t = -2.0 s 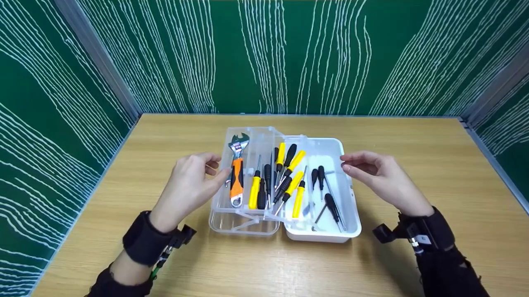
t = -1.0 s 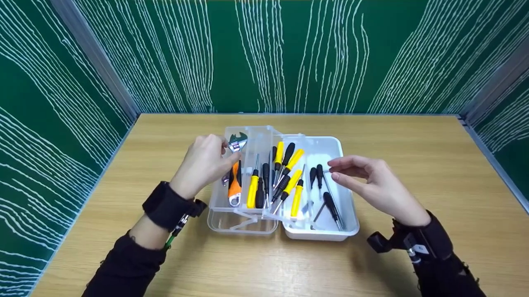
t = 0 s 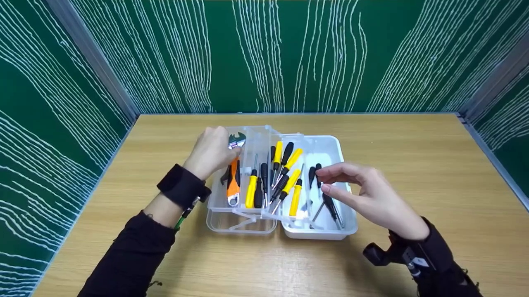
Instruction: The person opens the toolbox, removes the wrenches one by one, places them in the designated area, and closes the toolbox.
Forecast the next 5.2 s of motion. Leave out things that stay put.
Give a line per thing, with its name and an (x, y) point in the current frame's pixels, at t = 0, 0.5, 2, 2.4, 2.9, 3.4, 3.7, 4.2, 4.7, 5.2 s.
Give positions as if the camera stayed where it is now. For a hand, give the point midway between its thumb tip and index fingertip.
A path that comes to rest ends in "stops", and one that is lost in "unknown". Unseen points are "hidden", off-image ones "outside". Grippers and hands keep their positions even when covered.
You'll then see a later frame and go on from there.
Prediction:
adjustable wrench with orange and black handle: (234, 168) (234, 168) (227, 166) (223, 163) (224, 155) (222, 147) (224, 145) (225, 145) (229, 146) (240, 148)
left hand: (247, 150) (250, 149) (247, 146) (243, 145) (240, 135) (232, 126) (232, 123) (230, 122) (233, 123) (242, 125)

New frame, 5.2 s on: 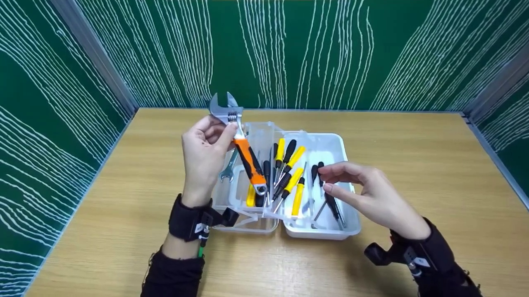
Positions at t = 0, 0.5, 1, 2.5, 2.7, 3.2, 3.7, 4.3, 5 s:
adjustable wrench with orange and black handle: (243, 146) (258, 149) (273, 156) (305, 173) (306, 174) (305, 173) (315, 164) (339, 153) (364, 151)
left hand: (245, 121) (260, 125) (275, 131) (306, 148) (308, 149) (309, 146) (306, 147) (290, 143) (275, 139)
right hand: (331, 179) (330, 180) (327, 183) (318, 193) (318, 192) (317, 192) (326, 183) (349, 172) (373, 169)

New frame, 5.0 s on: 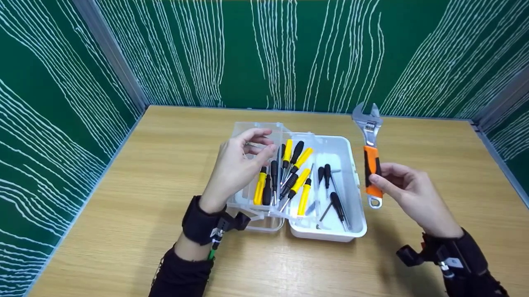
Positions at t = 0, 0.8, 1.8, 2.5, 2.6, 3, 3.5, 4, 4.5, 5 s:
adjustable wrench with orange and black handle: (371, 155) (390, 161) (394, 171) (392, 176) (391, 176) (391, 179) (389, 180) stops
left hand: (284, 139) (273, 138) (254, 136) (245, 133) stops
right hand: (379, 173) (398, 175) (403, 181) (404, 184) (404, 184) (406, 186) (405, 187) (403, 192) stops

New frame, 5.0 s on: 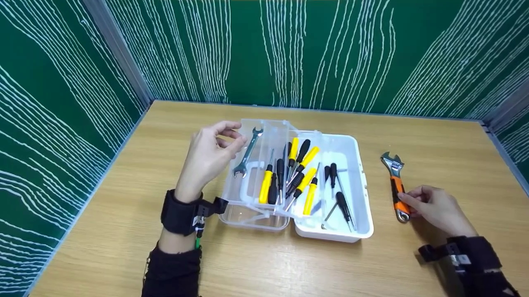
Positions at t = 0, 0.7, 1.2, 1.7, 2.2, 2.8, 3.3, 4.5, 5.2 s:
left hand: (255, 132) (257, 134) (258, 134) (268, 139) (277, 143) (288, 150) (274, 138) (268, 127) (268, 128)
right hand: (413, 194) (408, 179) (390, 167) (365, 161) (344, 160) (314, 163) (305, 171) (302, 174) (299, 175)

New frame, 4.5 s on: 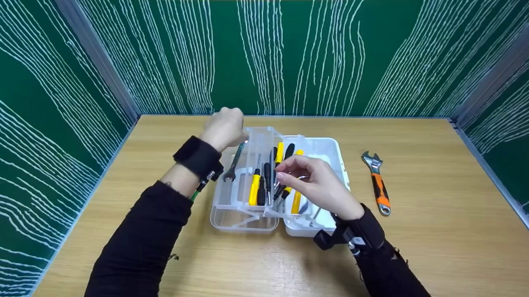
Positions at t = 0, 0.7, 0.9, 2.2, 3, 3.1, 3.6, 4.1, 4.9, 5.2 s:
silver open-ended wrench: (237, 155) (237, 156) (237, 156) (236, 156) (231, 155) (231, 155) (233, 151) (241, 147) (246, 150) (250, 151)
left hand: (253, 134) (254, 134) (254, 136) (255, 133) (252, 134) (252, 133) (252, 127) (256, 122) (259, 122) (261, 125)

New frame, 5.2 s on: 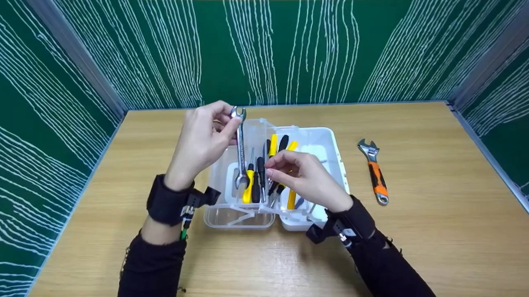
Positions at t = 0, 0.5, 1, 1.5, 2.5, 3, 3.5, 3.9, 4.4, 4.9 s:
silver open-ended wrench: (241, 147) (248, 152) (258, 156) (263, 155) (275, 149) (293, 144) (312, 142) (326, 141) (343, 141) (365, 140)
left hand: (251, 118) (253, 124) (261, 130) (264, 129) (255, 129) (235, 130) (211, 133) (205, 142) (214, 152) (218, 155)
right hand: (277, 170) (275, 171) (275, 173) (278, 171) (289, 165) (307, 162) (324, 159) (338, 157) (355, 153) (376, 151)

